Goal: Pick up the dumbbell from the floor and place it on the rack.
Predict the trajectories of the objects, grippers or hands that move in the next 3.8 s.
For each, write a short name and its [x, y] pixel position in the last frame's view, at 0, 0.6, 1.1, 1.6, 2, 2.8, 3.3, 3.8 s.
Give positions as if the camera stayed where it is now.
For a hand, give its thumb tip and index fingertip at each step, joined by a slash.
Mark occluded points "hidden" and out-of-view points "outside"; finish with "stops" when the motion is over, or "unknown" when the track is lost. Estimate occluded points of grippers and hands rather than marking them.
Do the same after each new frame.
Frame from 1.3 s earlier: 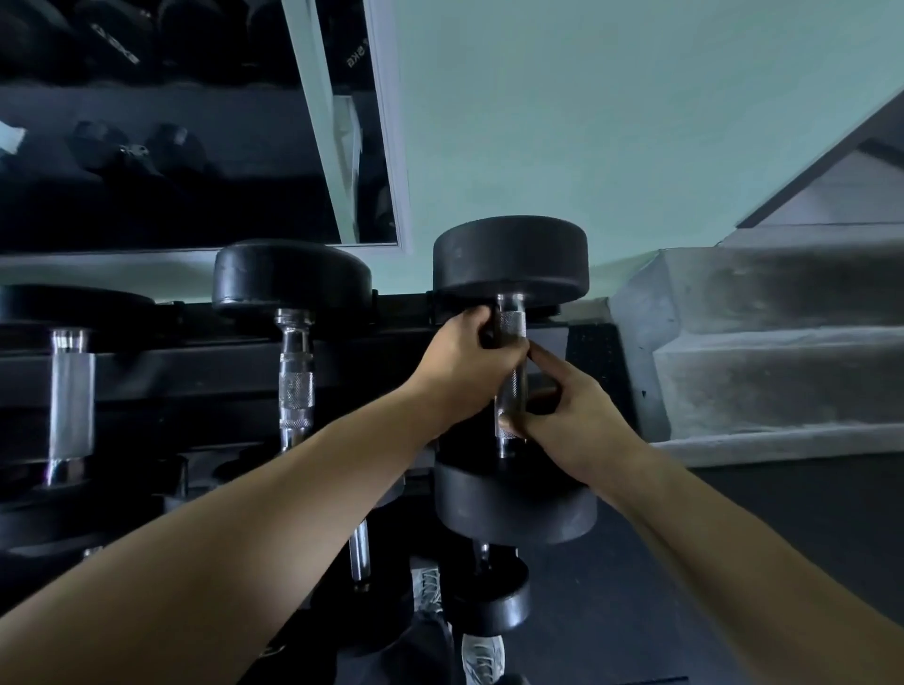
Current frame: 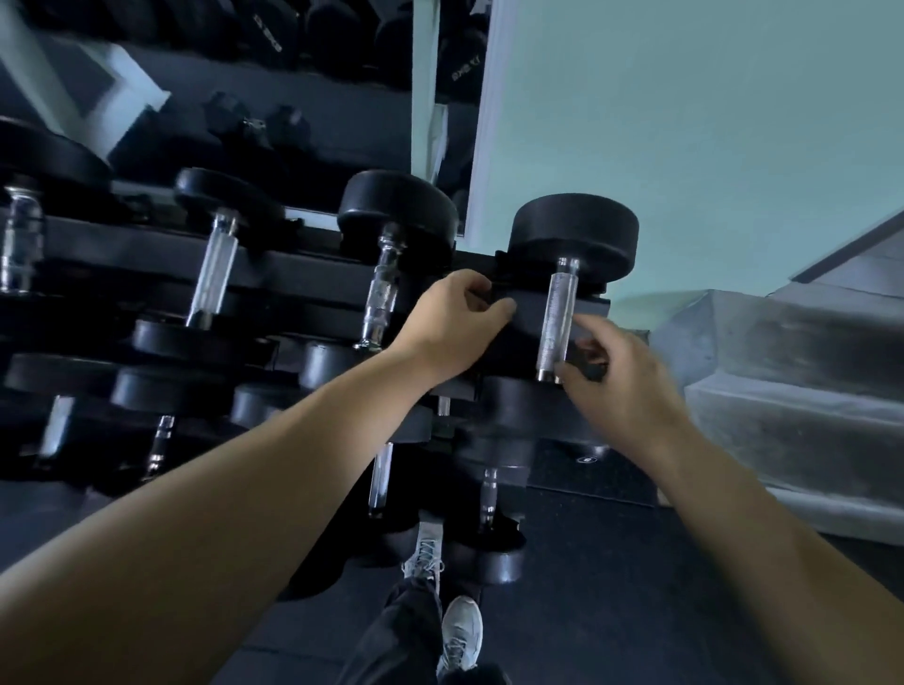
black round dumbbell with contoured chrome handle: [21, 240] [21, 240] [21, 240] [21, 240] [14, 248] [17, 248] [12, 248] outside
left hand: [510, 298]/[490, 288] [102, 369]/[113, 358] outside outside outside/[30, 220] [32, 217]/[32, 220] [27, 232]/[38, 221] outside
right hand: [559, 363]/[571, 315] [183, 436]/[189, 380] outside outside outside/[29, 208] [4, 279]/[40, 209] outside/[29, 206] outside

